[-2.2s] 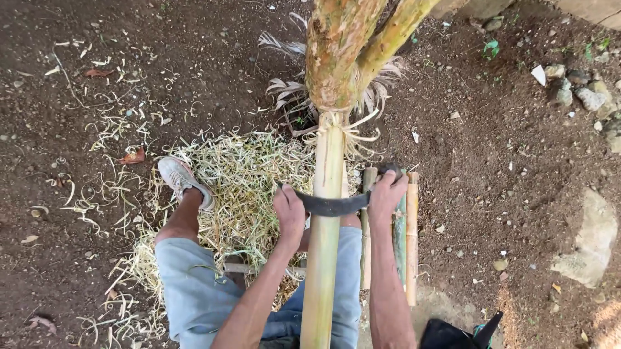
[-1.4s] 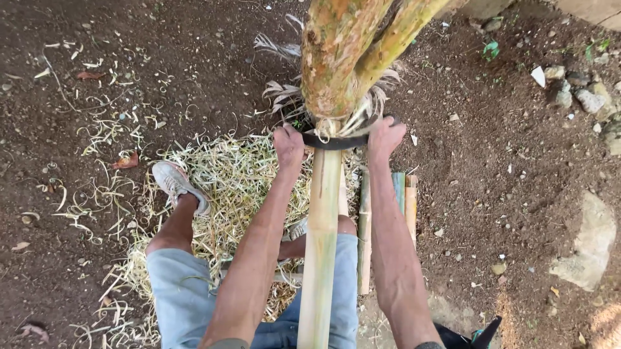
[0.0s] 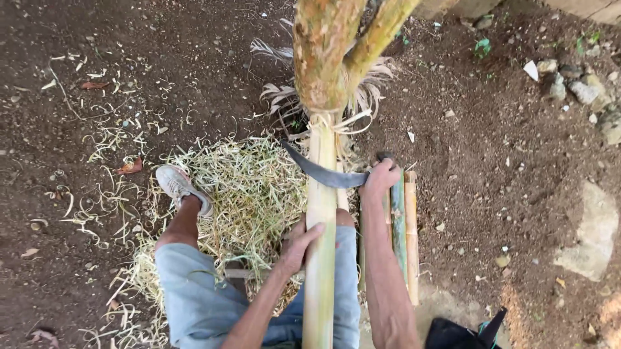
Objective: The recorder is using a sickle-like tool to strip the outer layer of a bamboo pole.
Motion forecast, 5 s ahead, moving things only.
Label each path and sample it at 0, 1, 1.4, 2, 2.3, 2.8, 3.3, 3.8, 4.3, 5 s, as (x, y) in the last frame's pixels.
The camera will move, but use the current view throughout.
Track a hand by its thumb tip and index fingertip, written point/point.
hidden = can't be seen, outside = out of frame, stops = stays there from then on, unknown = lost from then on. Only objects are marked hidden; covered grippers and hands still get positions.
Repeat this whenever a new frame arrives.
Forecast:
curved dark sickle: (338, 180) (328, 193) (327, 170) (327, 147) (322, 213) (324, 164) (324, 130) (324, 166) (323, 137) (326, 129)
left hand: (320, 223)/(317, 206) (279, 168)/(287, 178) (277, 147)/(284, 158) (277, 120)/(284, 131) (270, 187)/(281, 197) (273, 142)/(282, 151) (275, 107)/(281, 120) (270, 146)/(281, 156) (273, 116)/(279, 126) (274, 113)/(280, 123)
right hand: (388, 158)/(383, 157) (373, 167)/(368, 167) (373, 142)/(368, 143) (370, 129)/(367, 130) (368, 179)/(364, 177) (369, 134)/(364, 135) (367, 104)/(363, 109) (373, 127)/(371, 128) (367, 111)/(364, 113) (373, 104)/(371, 109)

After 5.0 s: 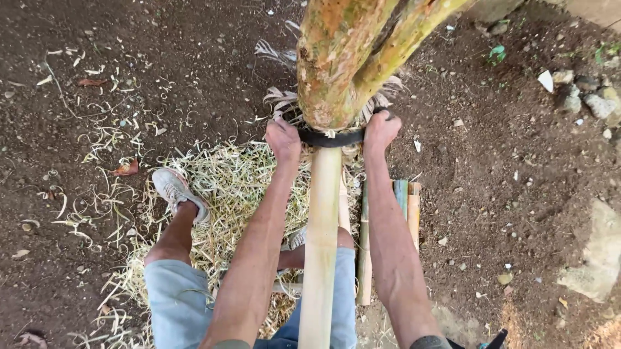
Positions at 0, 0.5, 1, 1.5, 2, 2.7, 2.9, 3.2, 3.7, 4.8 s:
curved dark sickle: (335, 141) (334, 163) (336, 162) (334, 143) (332, 156) (333, 168) (334, 145) (333, 145) (333, 152) (333, 195)
long pale shaved bamboo pole: (321, 240) (321, 240) (321, 240) (321, 240) (321, 240) (321, 240) (321, 240) (321, 240) (321, 240) (325, 258)
left hand: (281, 122)/(287, 133) (280, 145)/(290, 150) (282, 139)/(291, 148) (279, 127)/(286, 139) (277, 129)/(286, 139) (280, 150)/(289, 157) (280, 129)/(287, 135) (275, 118)/(280, 128) (275, 128)/(279, 140) (305, 229)/(294, 216)
right hand: (386, 116)/(383, 120) (389, 126)/(389, 127) (391, 129)/(392, 129) (383, 124)/(380, 129) (379, 130)/(374, 127) (389, 126)/(394, 125) (390, 104)/(392, 107) (385, 113)/(386, 116) (383, 122)/(383, 119) (386, 171)/(382, 171)

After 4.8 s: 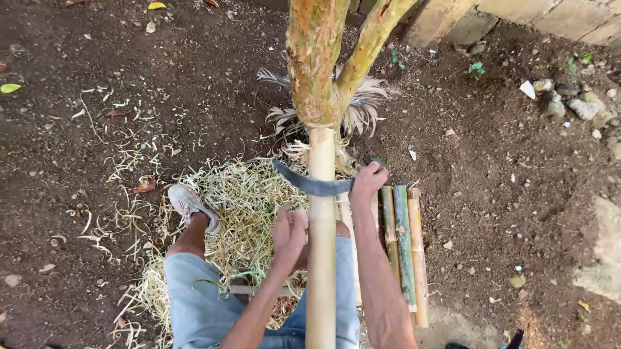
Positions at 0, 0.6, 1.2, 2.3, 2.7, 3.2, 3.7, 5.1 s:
curved dark sickle: (328, 188) (325, 153) (325, 162) (327, 143) (325, 161) (328, 134) (328, 155) (329, 149)
long pale shaved bamboo pole: (321, 238) (321, 211) stops
left hand: (301, 210)/(291, 203) (269, 128)/(279, 137) (271, 146)/(282, 151) (274, 122)/(280, 131) (272, 143)/(280, 152) (277, 119)/(286, 125) (278, 136)/(281, 145) (282, 138)/(290, 139)
right hand: (374, 161)/(371, 162) (369, 126)/(367, 130) (367, 129)/(366, 133) (369, 114)/(365, 118) (368, 129)/(370, 133) (371, 99)/(371, 104) (370, 124)/(369, 128) (371, 109)/(371, 112)

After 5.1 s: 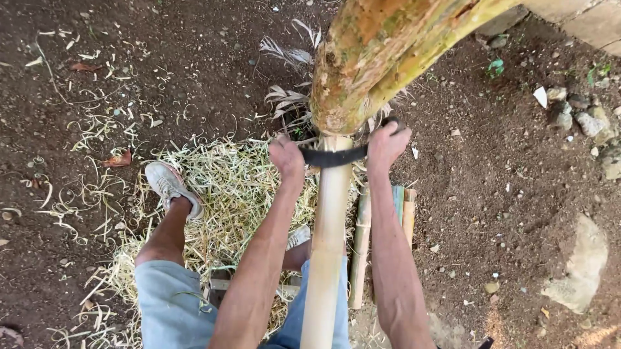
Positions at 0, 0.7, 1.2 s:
curved dark sickle: (338, 158) (336, 182) (345, 144)
left hand: (286, 138)/(295, 140) (282, 164)/(288, 170) (292, 119)/(295, 128)
right hand: (393, 121)/(391, 123) (392, 142)/(394, 144) (403, 111)/(405, 115)

